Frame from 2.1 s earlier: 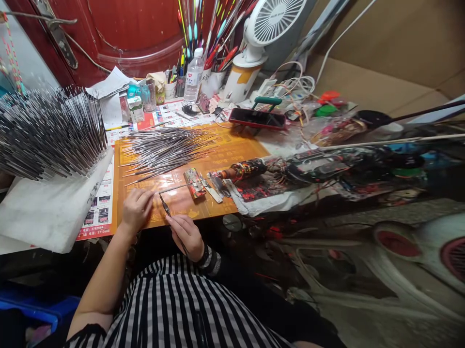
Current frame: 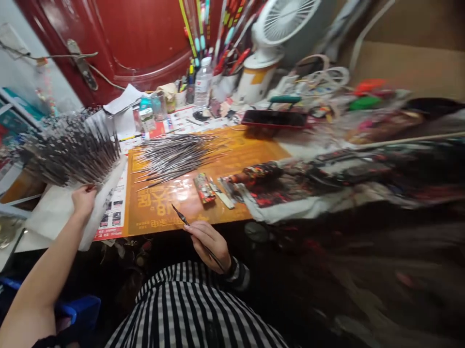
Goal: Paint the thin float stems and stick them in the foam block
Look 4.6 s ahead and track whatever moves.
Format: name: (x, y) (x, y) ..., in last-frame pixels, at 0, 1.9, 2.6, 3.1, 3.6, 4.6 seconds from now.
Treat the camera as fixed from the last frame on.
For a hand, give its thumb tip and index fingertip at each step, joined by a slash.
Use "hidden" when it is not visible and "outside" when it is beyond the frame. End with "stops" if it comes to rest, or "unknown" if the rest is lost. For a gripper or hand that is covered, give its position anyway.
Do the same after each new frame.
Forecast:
thin dark paintbrush: (196, 235) outside outside (264, 232) (216, 224) (183, 224)
right hand: (197, 237)/(187, 228) outside outside (257, 230)/(253, 218) (214, 228)/(209, 216) (184, 231)/(177, 219)

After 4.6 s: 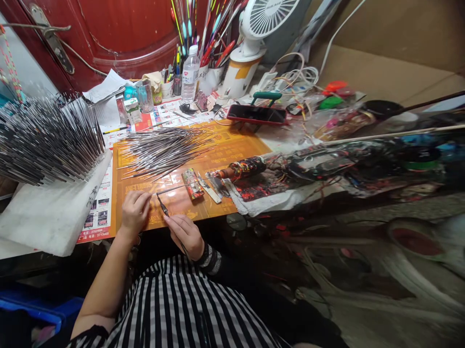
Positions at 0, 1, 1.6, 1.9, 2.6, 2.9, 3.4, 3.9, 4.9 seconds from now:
thin dark paintbrush: (171, 222) (204, 222) (202, 219) (201, 218) (202, 218) (202, 218) (202, 219) (205, 231) (206, 231)
thin float stem: (166, 190) (166, 189) (167, 189) (167, 188) (167, 188) (167, 188) (167, 187) (130, 186) (84, 177)
left hand: (149, 198)/(152, 195) (148, 197)/(152, 194) (148, 197)/(152, 192) (148, 197)/(152, 192) (148, 197)/(152, 192) (148, 197)/(152, 192) (148, 197)/(152, 192) (119, 200)/(123, 199) (82, 190)/(82, 194)
right hand: (172, 229)/(165, 218) (199, 221)/(196, 210) (198, 217)/(196, 205) (198, 217)/(196, 204) (199, 218)/(197, 206) (198, 218)/(195, 206) (198, 217)/(195, 205) (199, 225)/(197, 219) (199, 225)/(195, 216)

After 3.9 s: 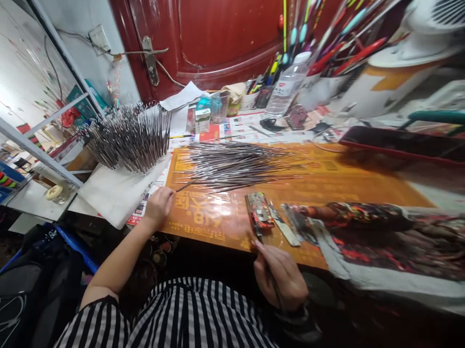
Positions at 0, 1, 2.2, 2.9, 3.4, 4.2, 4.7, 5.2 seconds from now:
thin dark paintbrush: (266, 263) (267, 263) (303, 228) (295, 215) (294, 220) (268, 249) (268, 248) (266, 253)
thin float stem: (185, 186) (145, 167) hidden hidden hidden hidden hidden hidden
left hand: (172, 195)/(175, 196) (141, 177)/(140, 180) (198, 197)/(200, 195) (196, 198)/(200, 194) (196, 199)/(200, 196) stops
right hand: (257, 254)/(258, 244) (257, 254)/(257, 241) (293, 231)/(300, 212) (284, 219)/(297, 197) (283, 224)/(297, 203) (261, 246)/(263, 230) (261, 244)/(263, 228) (257, 247)/(258, 232)

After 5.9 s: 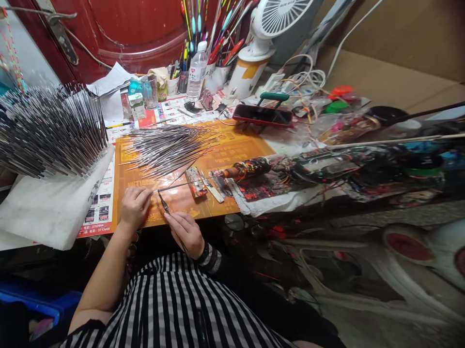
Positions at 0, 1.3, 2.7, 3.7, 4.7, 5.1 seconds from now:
thin dark paintbrush: (173, 220) (177, 233) (181, 239) stops
thin float stem: (169, 188) (76, 169) (73, 173) (77, 169) (81, 171) (83, 171)
left hand: (151, 195)/(153, 192) (79, 186)/(81, 186) (79, 188)/(81, 190) (82, 187)/(84, 185) (86, 187)/(89, 187) (89, 187)/(92, 187)
right hand: (173, 225)/(166, 215) (176, 234)/(169, 228) (177, 236)/(172, 231) stops

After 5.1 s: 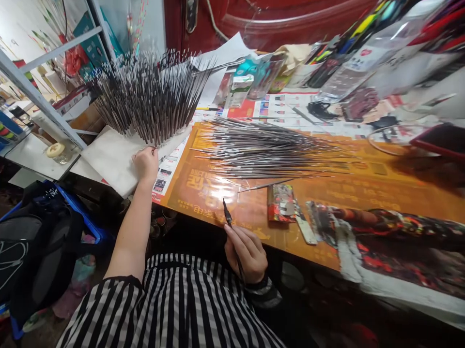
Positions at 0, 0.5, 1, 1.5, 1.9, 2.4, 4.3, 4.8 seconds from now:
thin float stem: (155, 133) (156, 136) (156, 135) (147, 133) (134, 130) (135, 128) hidden (192, 200)
left hand: (154, 150)/(156, 151) (157, 151)/(159, 154) (158, 150)/(159, 153) (148, 148)/(152, 149) (137, 146)/(138, 147) (139, 145)/(140, 146) unknown

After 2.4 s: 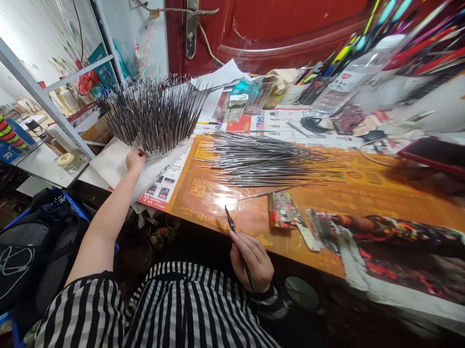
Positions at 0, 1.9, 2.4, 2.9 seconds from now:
thin dark paintbrush: (239, 247) hidden hidden outside
thin float stem: (142, 140) hidden (196, 206) (181, 207)

